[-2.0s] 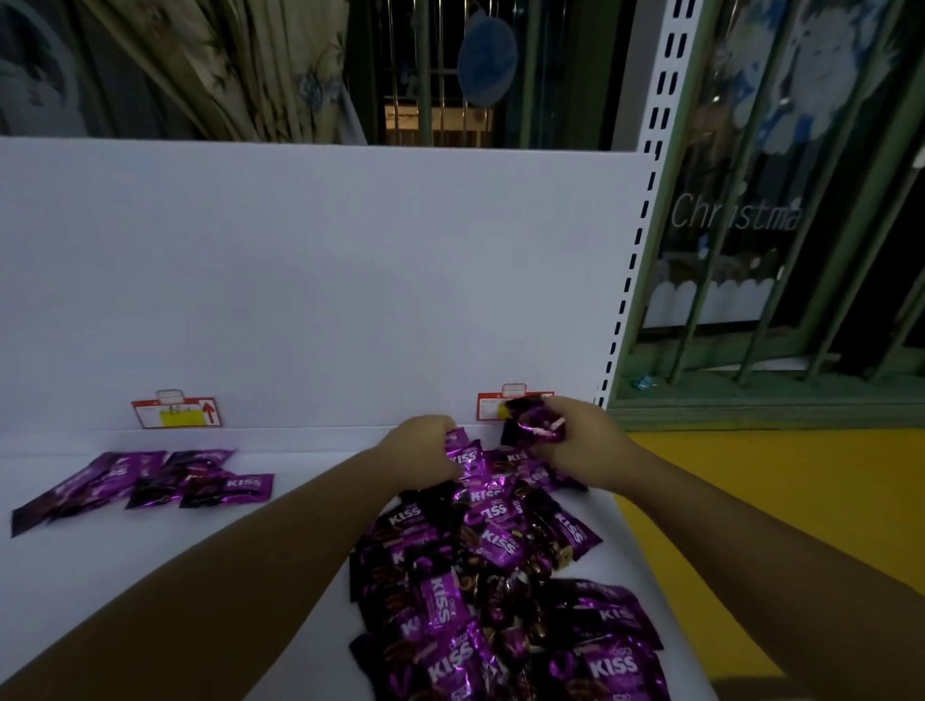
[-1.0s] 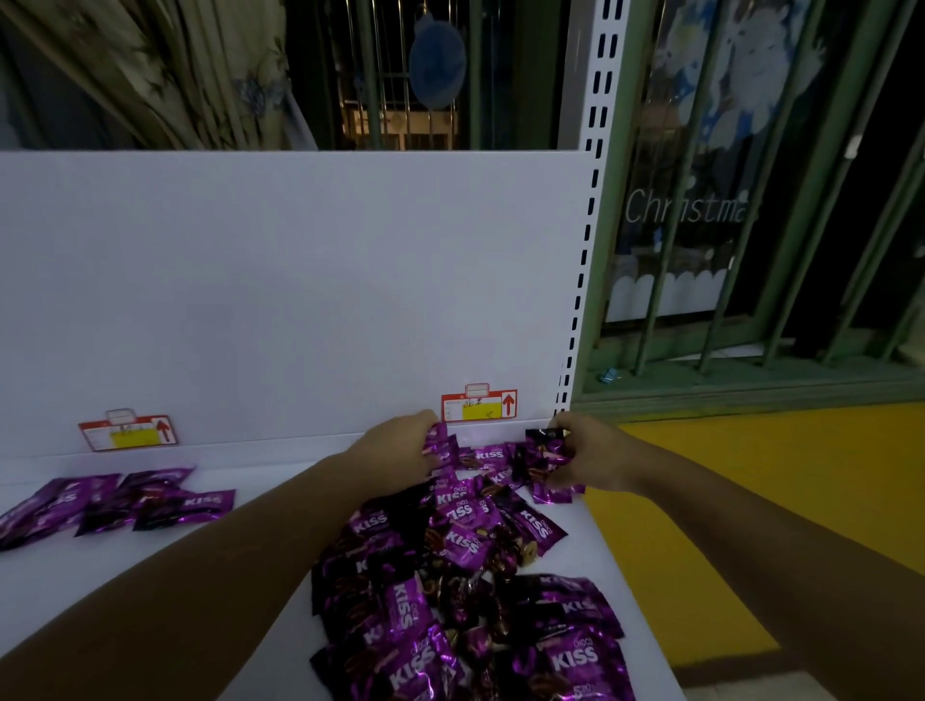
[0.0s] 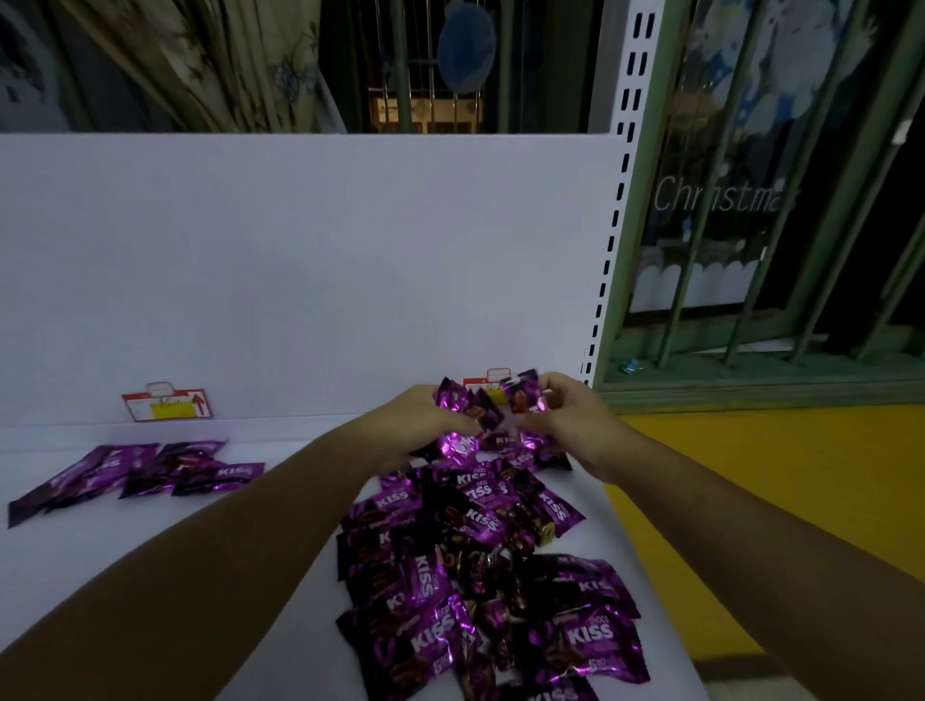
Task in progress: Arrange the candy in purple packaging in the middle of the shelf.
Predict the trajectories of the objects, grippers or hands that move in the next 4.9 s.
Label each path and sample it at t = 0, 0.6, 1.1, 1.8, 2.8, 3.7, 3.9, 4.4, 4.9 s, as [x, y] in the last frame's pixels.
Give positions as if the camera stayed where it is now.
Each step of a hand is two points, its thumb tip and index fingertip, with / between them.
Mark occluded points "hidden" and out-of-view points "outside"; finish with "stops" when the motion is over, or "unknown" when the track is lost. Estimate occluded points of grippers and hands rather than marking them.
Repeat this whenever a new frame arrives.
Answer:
bunch of purple candy packets: [460, 409] [386, 426] [401, 433] [423, 420] [383, 460] outside outside outside outside
bunch of purple candy packets: [526, 400] [548, 436] [565, 416] [559, 481] [497, 441] outside outside [61, 537] [67, 523]
left hand: [480, 433]/[483, 422] [396, 459]/[395, 441] [421, 466]/[396, 440] [425, 435]/[424, 414] [372, 494]/[375, 456] outside outside outside [12, 551]/[46, 499]
right hand: [511, 427]/[512, 402] [523, 449]/[552, 459] [561, 416]/[562, 422] [543, 515]/[550, 492] [499, 461]/[498, 437] outside outside [33, 563]/[70, 524] [5, 581]/[70, 471]

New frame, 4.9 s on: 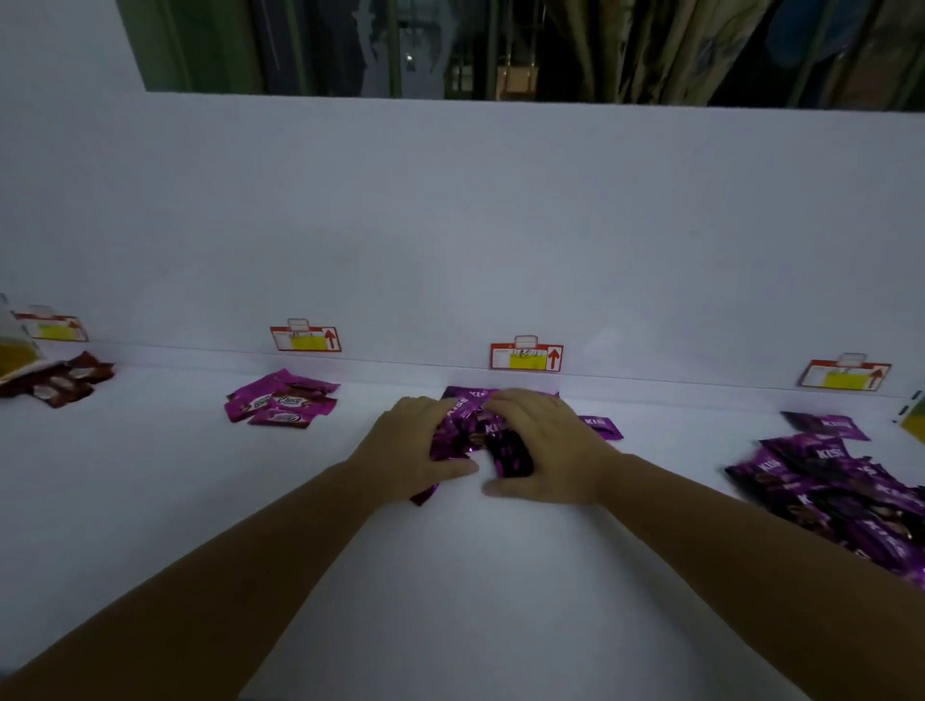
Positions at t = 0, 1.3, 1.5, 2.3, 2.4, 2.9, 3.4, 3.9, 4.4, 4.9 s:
bunch of purple candy packets: hidden hidden hidden [745, 403] [725, 397] [738, 443] [786, 440] [764, 465] [739, 459] [702, 435]
bunch of purple candy packets: hidden hidden hidden [907, 422] outside [880, 445] [894, 419] [850, 446] [878, 422] [822, 462]
left hand: [482, 464]/[463, 424] [776, 456]/[792, 447] [805, 447]/[789, 423] [755, 414]/[754, 405] [740, 417]/[744, 404] [768, 454]/[747, 420] [812, 461]/[803, 444] [813, 503]/[786, 445] [763, 478]/[734, 433] [705, 440]/[713, 422]
right hand: [485, 487]/[485, 403] outside [909, 450]/[873, 429] [899, 432]/[911, 432] [898, 421]/[909, 416] [851, 471]/[856, 458] [882, 437]/[856, 408] [864, 474]/[835, 437] [855, 413]/[862, 418] [822, 482]/[809, 459]

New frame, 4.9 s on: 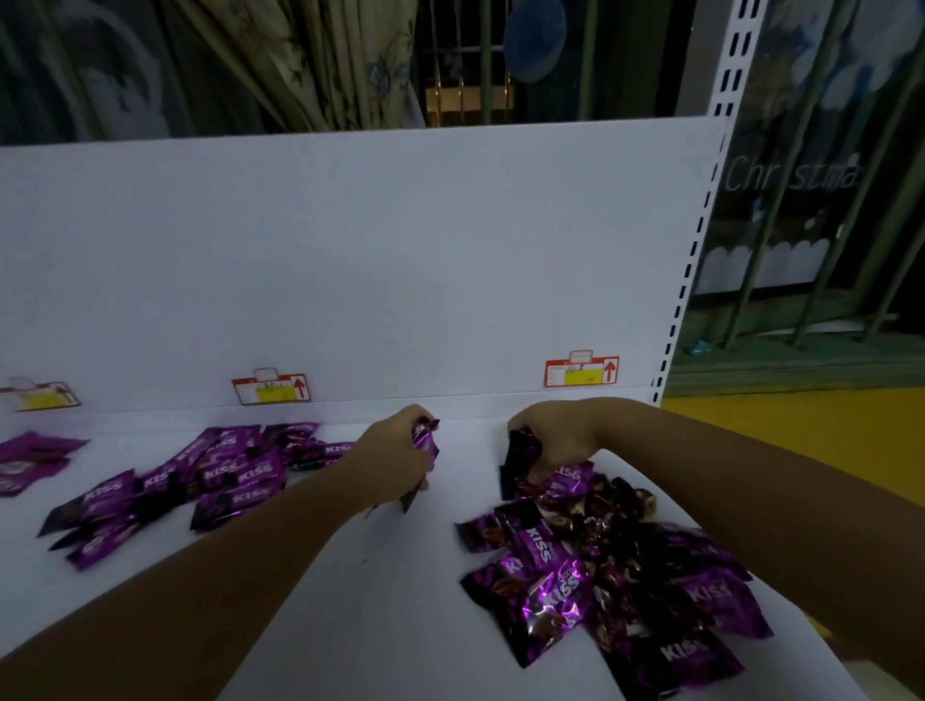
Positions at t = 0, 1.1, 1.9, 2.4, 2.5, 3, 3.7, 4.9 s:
bunch of purple candy packets: [422, 451] [146, 520] hidden hidden hidden hidden hidden hidden
bunch of purple candy packets: [532, 463] [211, 462] hidden hidden hidden hidden hidden hidden
bunch of purple candy packets: hidden hidden hidden [685, 601] [685, 601] [675, 576] [688, 573] [782, 549]
left hand: [424, 456]/[434, 436] [165, 583]/[182, 460] [259, 516]/[301, 456] [504, 578]/[533, 539] [531, 583]/[560, 559] [614, 558]/[631, 545] [607, 517]/[621, 518] [760, 672]/[760, 643]
right hand: [529, 483]/[522, 461] [178, 496]/[204, 428] [323, 515]/[356, 459] [717, 576]/[710, 517] [720, 595]/[709, 529] [656, 584]/[648, 512] [668, 586]/[687, 544] [775, 547]/[772, 530]

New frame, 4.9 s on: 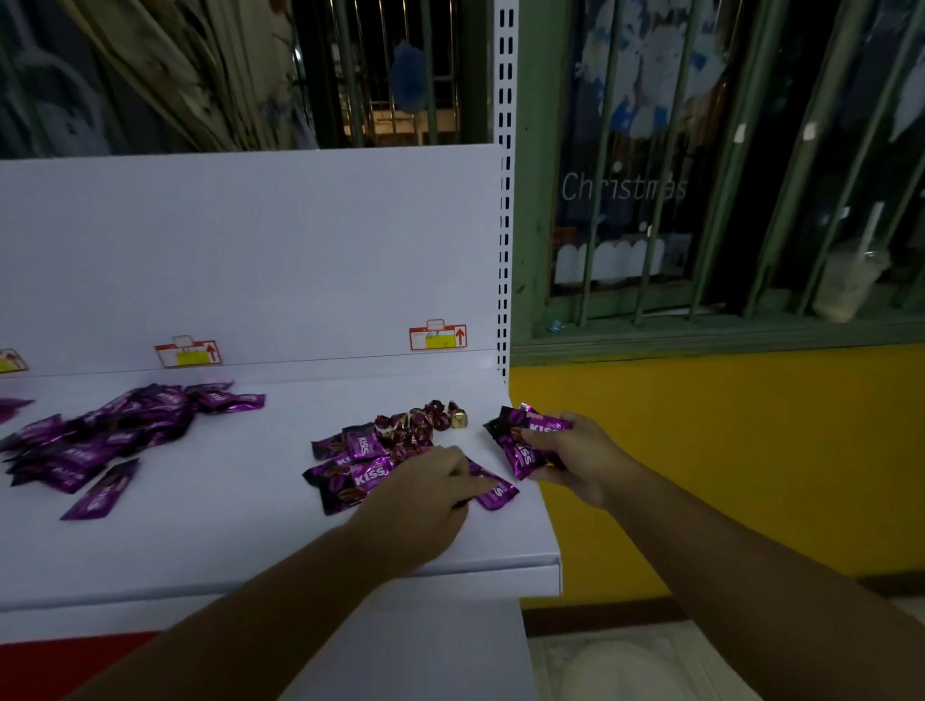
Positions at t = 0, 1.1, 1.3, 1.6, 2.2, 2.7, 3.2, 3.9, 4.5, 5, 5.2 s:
bunch of purple candy packets: [351, 470] [360, 463] [363, 465] [347, 463] [273, 442] [258, 435] [254, 431] [135, 448] outside outside [44, 402]
bunch of purple candy packets: [528, 438] [478, 456] [472, 459] [479, 464] [383, 380] [351, 446] [343, 435] [275, 414] [131, 441] [125, 408] [139, 387]
left hand: [465, 492]/[488, 488] [361, 455]/[356, 442] [383, 481]/[359, 446] [368, 477]/[351, 456] [291, 435]/[291, 424] [270, 425]/[279, 410] [272, 423]/[272, 411] [163, 446]/[168, 421] outside outside [56, 416]/[73, 392]
right hand: [519, 434]/[523, 426] [475, 468]/[466, 451] [472, 471]/[469, 458] [473, 482]/[480, 467] [385, 412]/[378, 391] [361, 450]/[339, 435] [345, 451]/[345, 426] [280, 418]/[273, 401] [112, 460]/[116, 424] [106, 423]/[113, 389] [126, 401]/[130, 365]

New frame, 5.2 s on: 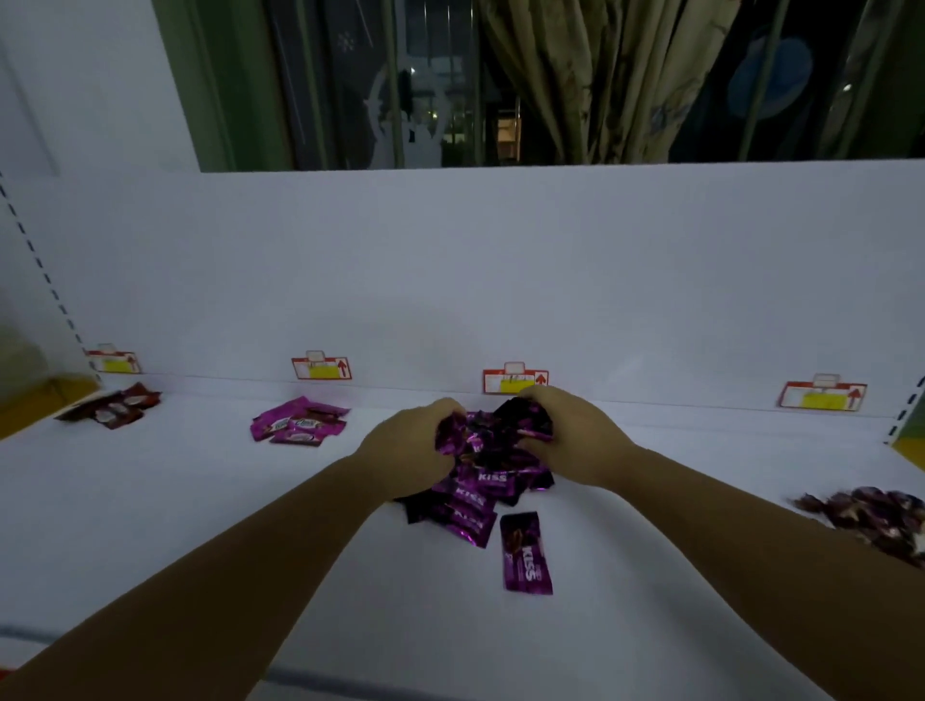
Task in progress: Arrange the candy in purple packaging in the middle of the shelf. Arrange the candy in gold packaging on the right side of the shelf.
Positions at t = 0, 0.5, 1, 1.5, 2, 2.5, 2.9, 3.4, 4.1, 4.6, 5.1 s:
bunch of purple candy packets: [523, 422] [506, 414] hidden hidden hidden hidden hidden hidden hidden hidden hidden
bunch of gold wrapped candies: [872, 517] [872, 517] [872, 517] [872, 517] [872, 517] [886, 545] [858, 555] [863, 555] [918, 595] stops
left hand: [459, 448]/[468, 421] [482, 445]/[475, 404] [548, 420]/[547, 392] [722, 500]/[740, 490] outside outside/[913, 567] outside/[873, 541] outside/[874, 532] outside outside outside
right hand: [516, 438]/[510, 395] [494, 425]/[492, 392] [591, 465]/[582, 414] outside/[903, 469] outside/[865, 469] [886, 549]/[864, 509] [876, 550]/[813, 508] outside/[904, 534] outside outside outside

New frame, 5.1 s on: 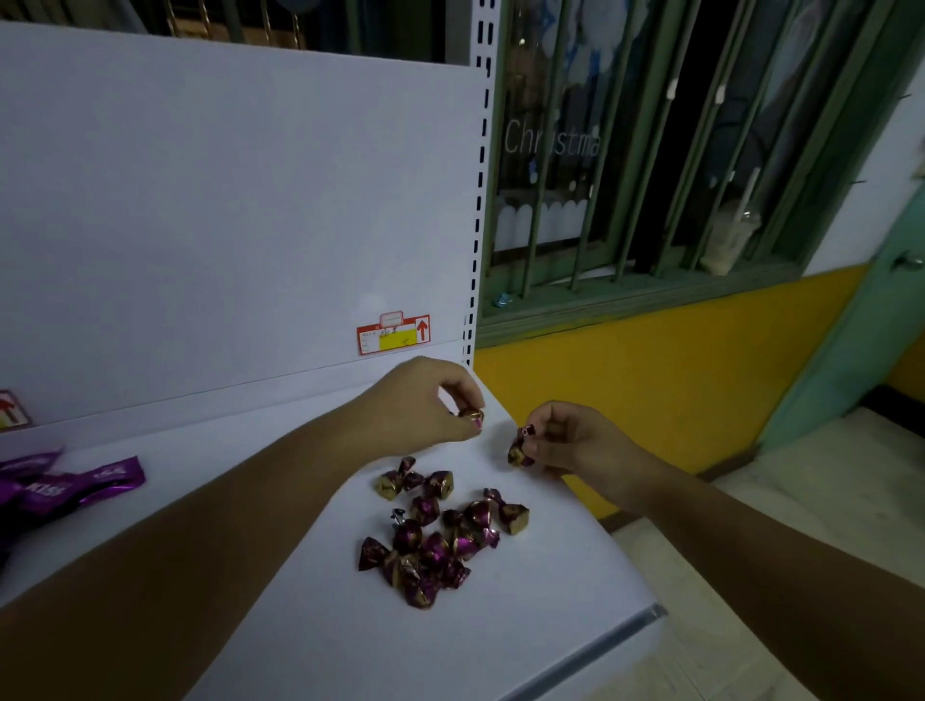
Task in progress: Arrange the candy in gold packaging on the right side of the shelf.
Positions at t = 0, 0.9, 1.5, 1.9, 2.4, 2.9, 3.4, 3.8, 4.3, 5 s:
gold and maroon wrapped candy: [473, 419] [367, 385] [361, 379] stops
gold and maroon wrapped candy: [520, 448] [401, 378] [390, 371] stops
gold and maroon wrapped candy: [393, 481] [393, 481] [393, 481] [393, 481] [393, 481] [380, 443] [386, 386] [378, 385] [382, 386] [444, 370]
gold and maroon wrapped candy: [437, 484] [437, 484] [437, 484] [437, 484] [437, 484] [436, 461] [424, 367] [411, 368] stops
left hand: [482, 424]/[485, 410] [372, 394]/[362, 375] [366, 383]/[356, 375] [359, 385]/[353, 377] [389, 423]/[373, 422] [376, 456]/[380, 439] [375, 390]/[379, 380] [368, 391]/[370, 380] [376, 392]/[374, 381] [410, 398]/[406, 396]
right hand: [524, 447]/[536, 440] [403, 382]/[403, 370] [400, 374]/[393, 368] [395, 373]/[384, 377] [421, 433]/[429, 434] [438, 463]/[438, 462] [433, 376]/[427, 366] [413, 369]/[406, 364] [409, 367]/[406, 361] [440, 373]/[445, 368]

